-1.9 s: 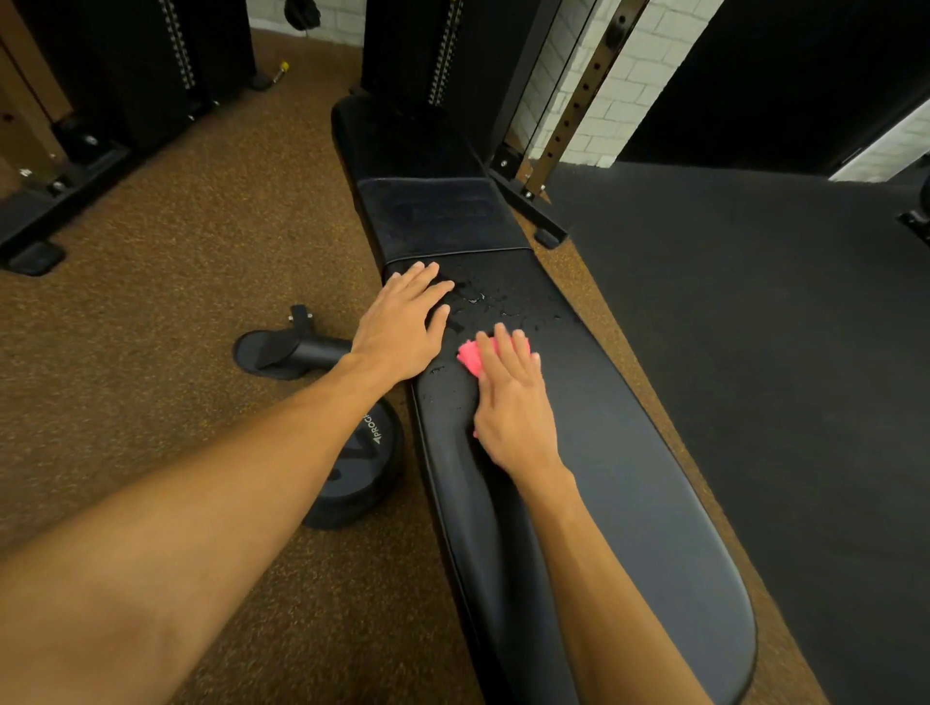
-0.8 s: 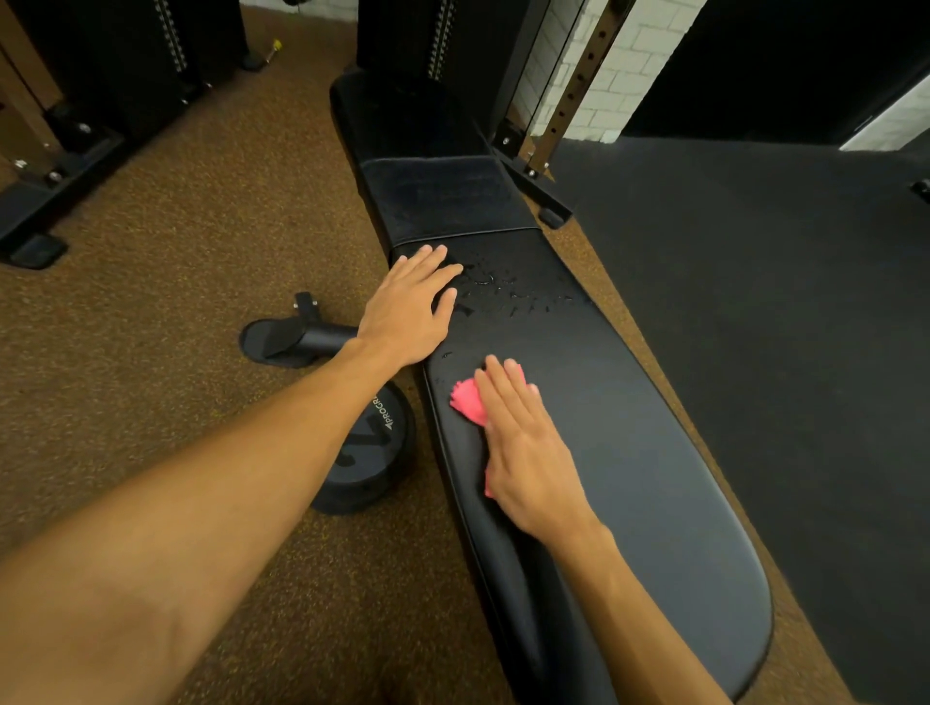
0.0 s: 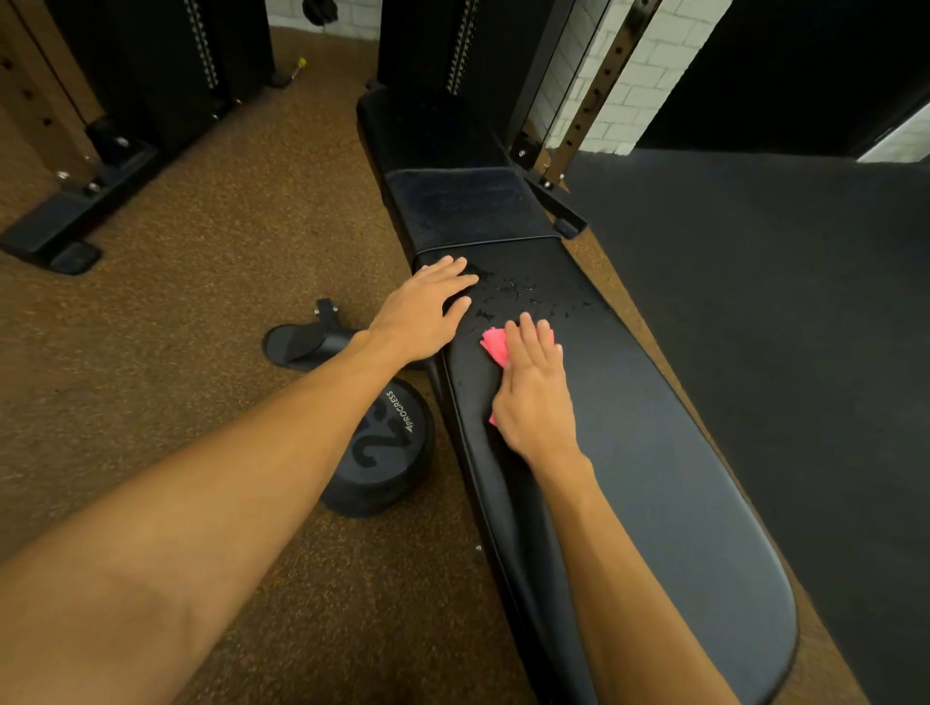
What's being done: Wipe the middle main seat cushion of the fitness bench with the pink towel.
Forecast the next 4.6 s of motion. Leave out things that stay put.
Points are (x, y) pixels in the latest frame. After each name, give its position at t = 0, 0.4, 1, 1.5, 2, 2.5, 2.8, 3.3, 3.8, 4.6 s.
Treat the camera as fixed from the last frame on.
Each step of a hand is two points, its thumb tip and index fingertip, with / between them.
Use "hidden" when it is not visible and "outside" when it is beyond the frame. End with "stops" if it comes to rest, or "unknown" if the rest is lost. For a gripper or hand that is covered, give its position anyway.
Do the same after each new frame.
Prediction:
pink towel: (509, 360) (502, 418) (494, 440) (495, 445) (474, 390) (464, 429) (458, 406) (457, 382) (453, 353) (441, 316)
left hand: (465, 295)/(472, 268) (458, 325)/(471, 309) (500, 399)/(506, 384) (511, 463)/(495, 406) (486, 399)/(447, 352) (468, 414)/(432, 383) (436, 373)/(430, 367) (441, 354)/(426, 336) (439, 331)/(420, 308) (429, 295)/(415, 274)
right hand: (515, 368)/(518, 319) (533, 410)/(532, 362) (568, 444)/(560, 421) (578, 381)/(570, 354) (575, 375)/(569, 351) (573, 376)/(567, 352) (570, 376)/(563, 353) (569, 377)/(564, 354) (552, 367)/(552, 342) (548, 362)/(549, 339)

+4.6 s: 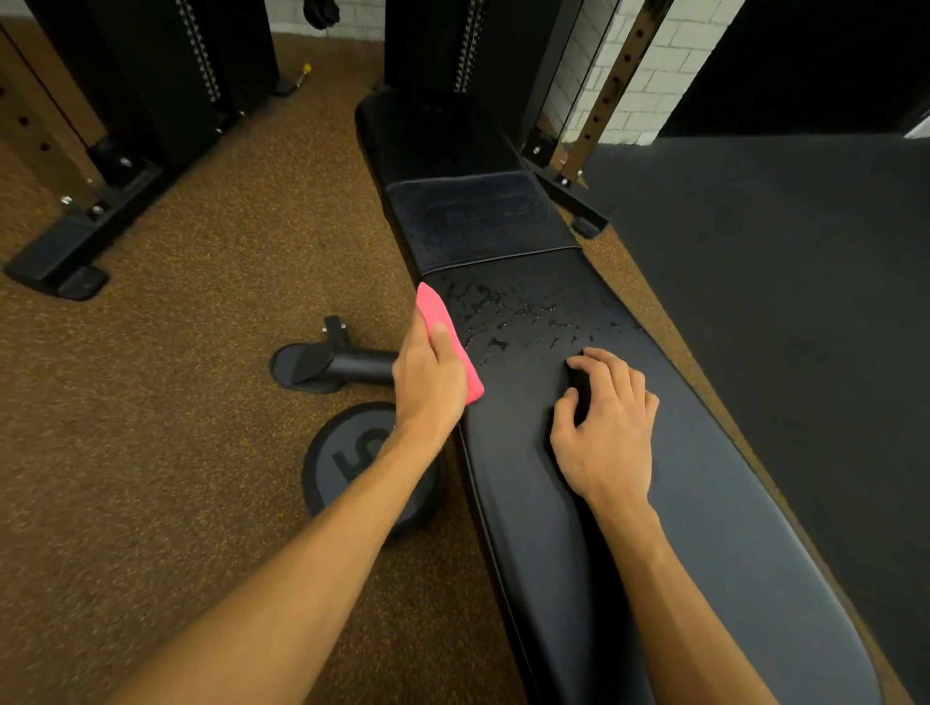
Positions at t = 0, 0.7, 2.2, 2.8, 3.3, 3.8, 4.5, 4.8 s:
pink towel: (449, 343) (448, 311) (479, 370) (514, 375) (531, 386) (518, 398) (671, 415) (590, 391)
left hand: (434, 322)/(420, 297) (463, 313)/(446, 265) (495, 389)/(491, 322) (521, 398)/(540, 350) (575, 409)/(590, 358) (480, 303)/(491, 287) (492, 280)/(495, 247) (490, 283)/(492, 250)
right hand: (572, 393)/(572, 366) (570, 390)/(571, 365) (619, 394)/(628, 368) (633, 384)/(644, 356) (632, 382)/(643, 354) (552, 400)/(556, 362) (645, 408)/(699, 380) (565, 391)/(591, 341)

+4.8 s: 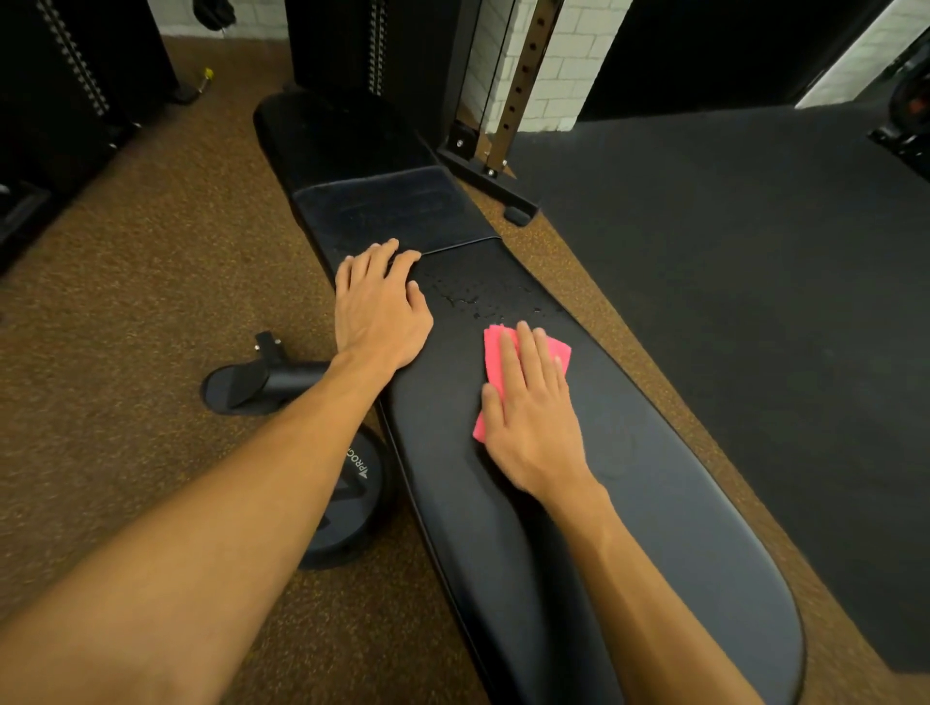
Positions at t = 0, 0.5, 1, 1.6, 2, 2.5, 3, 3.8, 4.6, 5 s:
pink towel: (517, 378) (515, 382) (504, 355) (520, 355) (545, 311) (533, 291) (543, 312) (480, 319) (526, 297) (513, 278)
right hand: (493, 381)/(514, 329) (495, 389)/(510, 334) (494, 370)/(497, 320) (510, 370)/(520, 325) (526, 311)/(545, 280) (518, 296)/(532, 262) (530, 315)/(544, 279) (471, 342)/(463, 299) (517, 295)/(528, 261) (510, 281)/(519, 248)

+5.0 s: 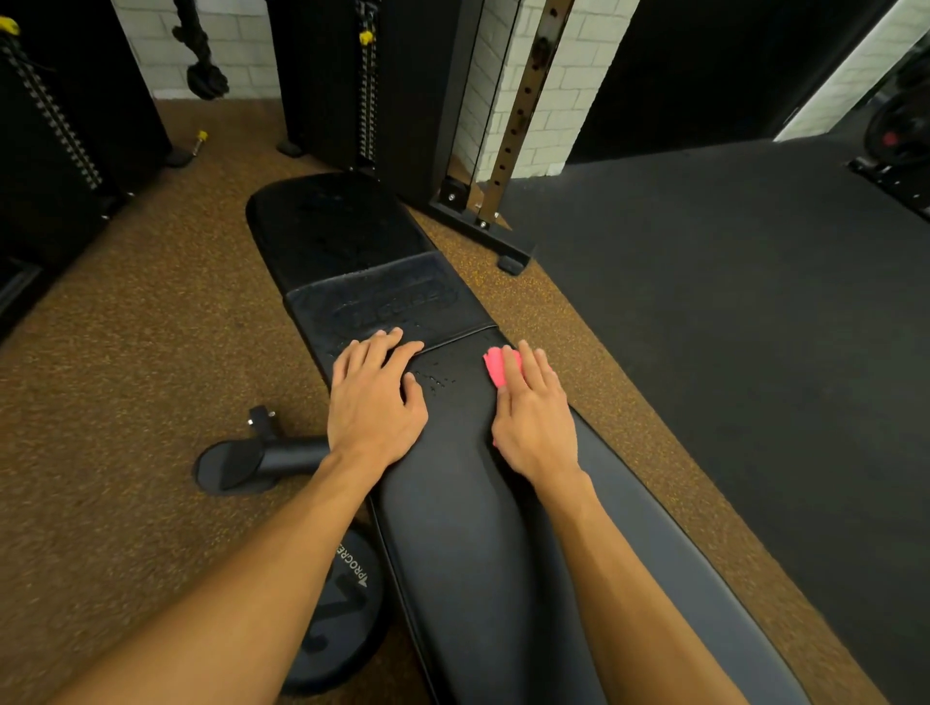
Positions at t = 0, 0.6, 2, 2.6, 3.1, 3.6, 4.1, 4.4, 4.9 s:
pink towel: (510, 378) (475, 368) (549, 415) (547, 409) (577, 444) (586, 457) (546, 405) (520, 378) (499, 365)
right hand: (507, 382)/(514, 345) (467, 380)/(462, 340) (548, 386)/(540, 373) (547, 372)/(540, 388) (577, 407)/(570, 412) (591, 418)/(590, 442) (540, 372)/(533, 376) (511, 342)/(507, 343) (500, 346)/(499, 332)

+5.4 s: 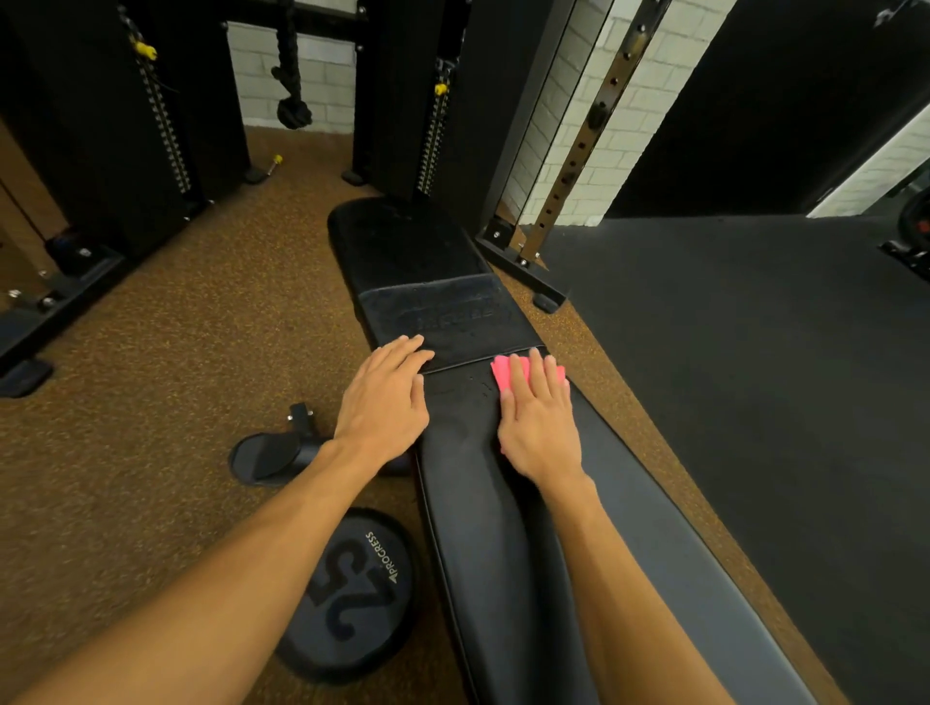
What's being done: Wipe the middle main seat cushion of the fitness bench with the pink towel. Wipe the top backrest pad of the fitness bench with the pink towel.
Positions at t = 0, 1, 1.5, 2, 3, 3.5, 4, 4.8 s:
pink towel: (526, 384) (489, 390) (479, 388) (446, 396) (478, 406) (433, 404) (420, 416) (416, 455)
left hand: (416, 374)/(425, 344) (398, 384)/(412, 357) (394, 379)/(408, 352) (389, 385)/(406, 352) (522, 418)/(512, 383) (460, 417)/(461, 375) (436, 426)/(404, 383) (404, 427)/(380, 404)
right hand: (511, 386)/(523, 352) (476, 396)/(477, 360) (469, 395)/(470, 357) (438, 412)/(438, 366) (562, 416)/(561, 387) stops

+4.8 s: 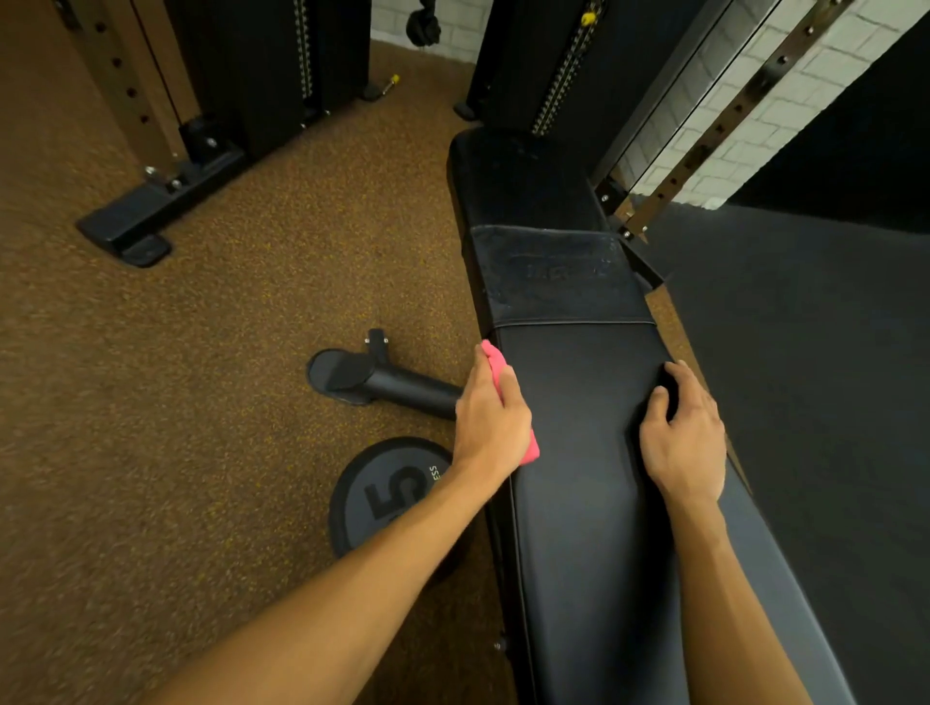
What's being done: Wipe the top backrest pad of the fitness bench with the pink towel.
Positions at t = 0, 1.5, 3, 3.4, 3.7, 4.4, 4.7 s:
pink towel: (506, 398) (492, 314) (490, 298) (490, 303) (481, 300) (478, 291) (476, 274)
left hand: (501, 367)/(478, 340) (477, 282)/(466, 272) (463, 274)/(455, 261) (465, 287)/(456, 271) (475, 277)/(464, 279) (478, 276)/(462, 257) (481, 267)/(461, 244)
right hand: (664, 390)/(670, 364) (655, 376)/(665, 350) (586, 308)/(597, 281) stops

